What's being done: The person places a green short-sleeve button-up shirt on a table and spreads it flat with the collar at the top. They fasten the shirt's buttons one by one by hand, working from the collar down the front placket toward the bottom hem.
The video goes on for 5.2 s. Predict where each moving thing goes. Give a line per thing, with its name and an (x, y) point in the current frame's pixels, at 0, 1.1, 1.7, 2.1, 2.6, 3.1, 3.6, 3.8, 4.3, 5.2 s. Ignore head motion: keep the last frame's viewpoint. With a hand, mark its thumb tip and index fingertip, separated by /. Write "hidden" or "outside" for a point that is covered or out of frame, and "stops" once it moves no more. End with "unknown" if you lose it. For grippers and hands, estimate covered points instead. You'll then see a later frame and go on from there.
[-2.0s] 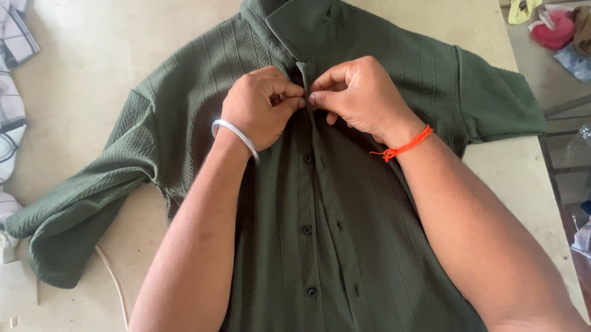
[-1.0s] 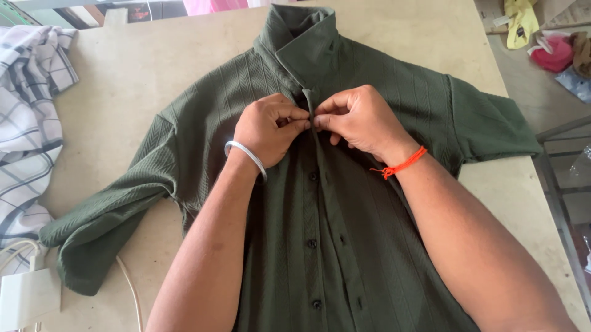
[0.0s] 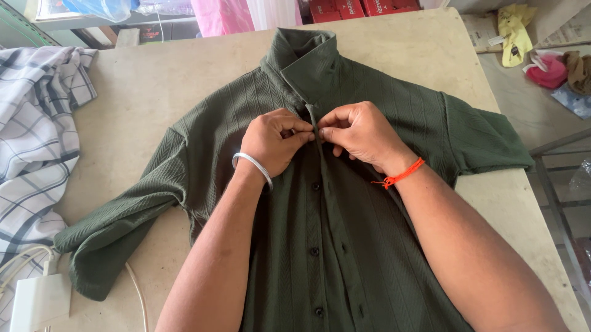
left hand: (310, 137)/(310, 129) (312, 136)/(318, 119) (307, 134)/(310, 126) (305, 128)/(309, 123) (304, 132)/(306, 127) (302, 131)/(306, 127) (299, 130)/(304, 127) (300, 130)/(306, 128) (304, 137)/(308, 133) (304, 137)/(309, 130)

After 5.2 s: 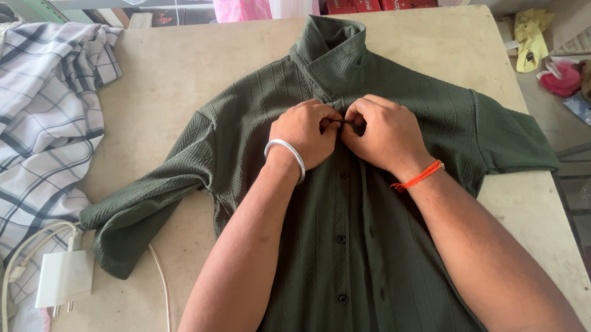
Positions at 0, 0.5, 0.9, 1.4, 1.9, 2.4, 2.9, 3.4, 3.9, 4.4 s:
green button-up shirt: (346, 181) (347, 182) (348, 182) (350, 179) (351, 185) (374, 211) (369, 238) (373, 263) (352, 235) (354, 228)
left hand: (333, 126)/(337, 120) (333, 125)/(338, 122) (334, 125)/(339, 121) (336, 126)/(347, 108) (331, 118)/(344, 108) (334, 143)/(340, 120) (330, 317)/(315, 253) (350, 223)/(348, 215) (346, 226)/(338, 216) (343, 225)/(338, 220)
right hand: (347, 126)/(353, 121) (348, 126)/(354, 121) (348, 126)/(355, 122) (352, 122)/(358, 119) (367, 274)/(356, 233) outside outside outside/(418, 327) (354, 243)/(374, 234) (365, 227)/(370, 224)

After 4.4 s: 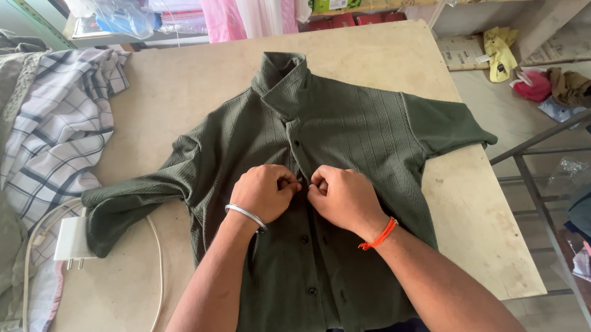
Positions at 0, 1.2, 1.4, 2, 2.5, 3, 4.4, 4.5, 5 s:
left hand: (296, 187)/(293, 185) (297, 174)/(297, 173) (294, 172)/(294, 168) (297, 172)/(296, 169) (295, 176)/(296, 173) (297, 178)/(298, 177) (297, 178)/(294, 181) stops
right hand: (312, 188)/(317, 186) (312, 176)/(309, 176) (314, 174)/(310, 173) (313, 175)/(311, 174) (312, 175)/(309, 174) (311, 176)/(308, 175) (305, 181)/(304, 170) (306, 182)/(303, 170) (308, 179)/(308, 171)

